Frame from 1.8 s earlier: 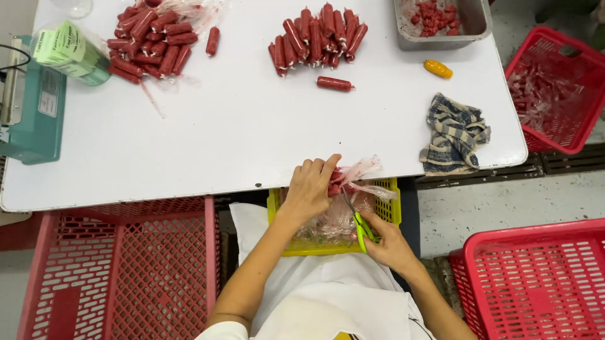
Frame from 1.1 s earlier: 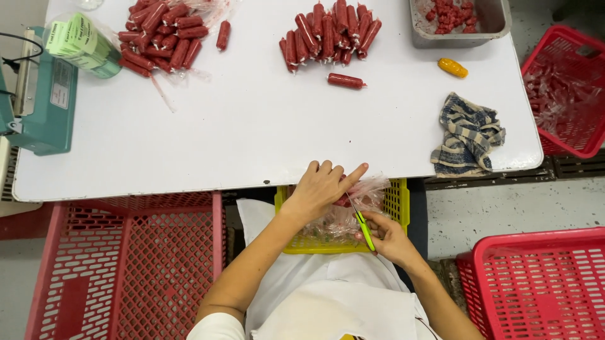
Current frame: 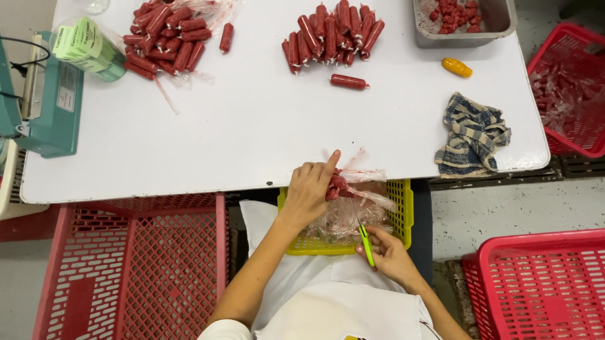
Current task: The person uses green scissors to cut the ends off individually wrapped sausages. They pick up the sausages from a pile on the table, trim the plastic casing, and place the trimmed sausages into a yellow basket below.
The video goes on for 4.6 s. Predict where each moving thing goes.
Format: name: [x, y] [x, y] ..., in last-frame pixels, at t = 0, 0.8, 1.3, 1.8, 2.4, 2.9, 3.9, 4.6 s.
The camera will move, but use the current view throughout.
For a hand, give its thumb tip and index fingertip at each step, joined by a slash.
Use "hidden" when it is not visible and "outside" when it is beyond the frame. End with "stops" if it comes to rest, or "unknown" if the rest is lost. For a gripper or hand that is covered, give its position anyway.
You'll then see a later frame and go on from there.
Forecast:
green-handled scissors: [364, 236] [362, 223] [363, 225] [363, 225] [363, 231] [365, 232] [393, 239] [358, 96]
bunch of wrapped red sausages: [336, 186] [338, 199] [342, 202] [344, 203] [338, 207] [332, 203] [334, 73] [334, 73]
left hand: [326, 190]/[335, 154] [329, 193]/[346, 178] [333, 195]/[352, 185] [341, 204]/[357, 188] [329, 196]/[346, 190] [336, 206]/[335, 185] [322, 126]/[313, 112] [262, 116]/[266, 100]
right hand: [358, 249]/[360, 230] [356, 239]/[353, 226] [358, 244]/[355, 228] [358, 242]/[357, 228] [359, 252]/[358, 240] [361, 249]/[357, 232] [386, 247]/[392, 225] [349, 103]/[355, 89]

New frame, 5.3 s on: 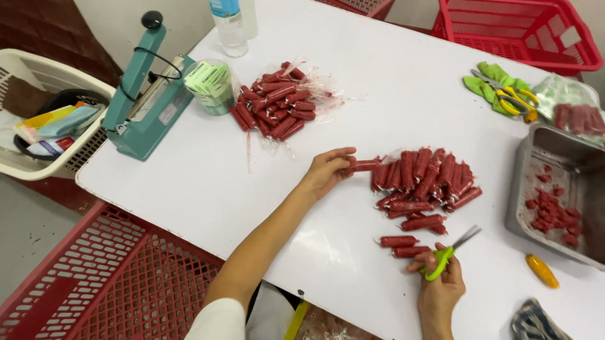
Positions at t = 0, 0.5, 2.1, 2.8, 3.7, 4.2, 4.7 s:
green-handled scissors: [446, 253] [379, 329] outside hidden [396, 290] [395, 290] [393, 294]
wrapped red sausage: [364, 165] [355, 296] [411, 219] hidden hidden hidden hidden
bunch of wrapped red sausages: hidden hidden hidden [285, 102] [323, 171] [321, 180] [326, 184]
left hand: [348, 165]/[355, 152] [357, 291]/[370, 281] [401, 235]/[418, 209] [309, 97]/[297, 85] [313, 207]/[333, 176] [323, 187]/[311, 158] [318, 197]/[330, 174]
right hand: [431, 255]/[437, 247] outside/[377, 313] outside unknown

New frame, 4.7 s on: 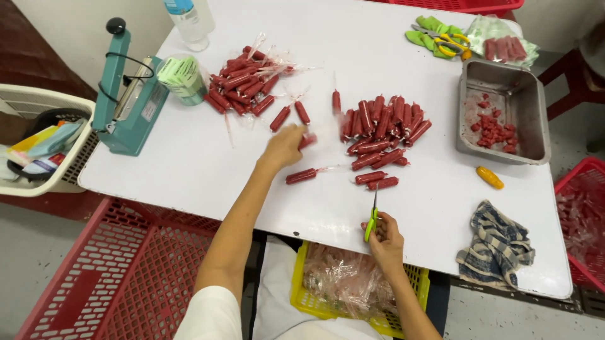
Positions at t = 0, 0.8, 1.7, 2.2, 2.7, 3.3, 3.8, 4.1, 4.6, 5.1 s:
green-handled scissors: [372, 217] [376, 216] [360, 265] [384, 320] [392, 317] [384, 318] [385, 324] [386, 324] [385, 330] [384, 325]
bunch of wrapped red sausages: [302, 142] [288, 110] [311, 241] [359, 274] [353, 278] [349, 279] [353, 284] [352, 289] stops
left hand: [298, 154]/[304, 133] [307, 107]/[287, 88] [315, 248]/[322, 223] [357, 278]/[372, 246] [351, 272]/[369, 261] [351, 262]/[368, 287] [357, 274]/[370, 289] [357, 288]/[376, 270] [351, 292]/[378, 266] [351, 294]/[383, 275]
right hand: [363, 225]/[375, 213] [367, 232]/[379, 214] [357, 278]/[358, 261] [378, 338]/[382, 313] [388, 334]/[393, 310] [382, 336]/[384, 310] outside/[384, 317] outside/[386, 317] outside/[385, 320] outside/[382, 314]

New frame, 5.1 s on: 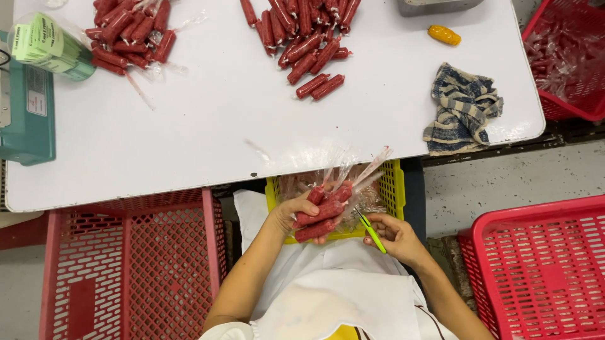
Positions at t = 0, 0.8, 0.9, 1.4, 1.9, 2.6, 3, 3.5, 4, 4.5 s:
green-handled scissors: [368, 227] [373, 223] [374, 224] [368, 226] [368, 229] [370, 229] [387, 216] [357, 167] [310, 195] [305, 161]
bunch of wrapped red sausages: [321, 211] [318, 216] [315, 215] [321, 220] [322, 221] [326, 227] [310, 186] [274, 53] [265, 66] [265, 66]
wrapped red sausage: [248, 11] [248, 11] [248, 11] [248, 11] [248, 11] [248, 11] [248, 11] [248, 11] [249, 9] [211, 33]
left hand: [317, 212]/[348, 183] [318, 221]/[349, 193] [315, 222]/[347, 194] [318, 228]/[359, 200] [320, 228]/[363, 203] [330, 232]/[364, 216] [310, 202]/[337, 171] [290, 75]/[257, 31] [247, 16]/[247, 10] [207, 33]/[208, 25]
right hand: [366, 242]/[364, 218] [373, 240]/[371, 218] [375, 242]/[372, 220] [369, 242]/[363, 221] [369, 241]/[363, 220] [372, 240]/[364, 220] [388, 233]/[387, 212] [361, 184]/[355, 156] [320, 194]/[308, 182] [309, 170]/[298, 146]

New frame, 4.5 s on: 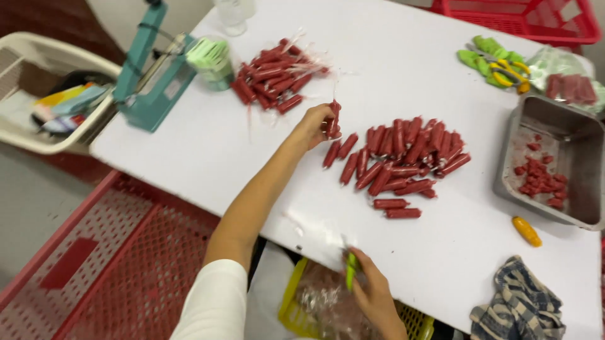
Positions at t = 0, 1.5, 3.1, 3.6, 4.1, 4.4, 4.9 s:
green-handled scissors: [351, 264] outside hidden hidden [430, 262] stops
wrapped red sausage: [334, 119] [342, 321] hidden hidden hidden hidden hidden
bunch of wrapped red sausages: hidden hidden hidden hidden [302, 94] [284, 133] [279, 134]
cluster of wrapped red sausages: hidden hidden [285, 86] [291, 80] [293, 115] [284, 156] [289, 162]
left hand: [333, 119]/[338, 115] [347, 330]/[348, 331] [355, 104]/[356, 87] [325, 81]/[328, 68] [306, 137]/[309, 140] [302, 182]/[309, 184] [263, 138]/[296, 124]
right hand: [350, 274]/[353, 248] outside unknown

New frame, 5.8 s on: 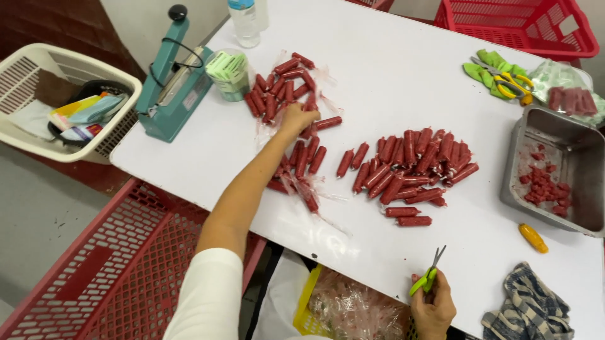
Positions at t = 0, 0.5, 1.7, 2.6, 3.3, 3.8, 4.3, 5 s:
green-handled scissors: [429, 273] [426, 277] [437, 281] outside outside outside outside outside
bunch of wrapped red sausages: [308, 118] [323, 118] [265, 168] [376, 322] [365, 321] [362, 321] [372, 333] [365, 338]
left hand: [318, 117]/[313, 118] [329, 125]/[320, 120] [263, 187]/[257, 170] outside/[379, 308] outside/[367, 308] outside/[364, 307] outside/[378, 319] outside/[381, 339]
right hand: [418, 280]/[438, 271] [415, 283]/[434, 271] [423, 286]/[430, 272] outside outside outside outside outside

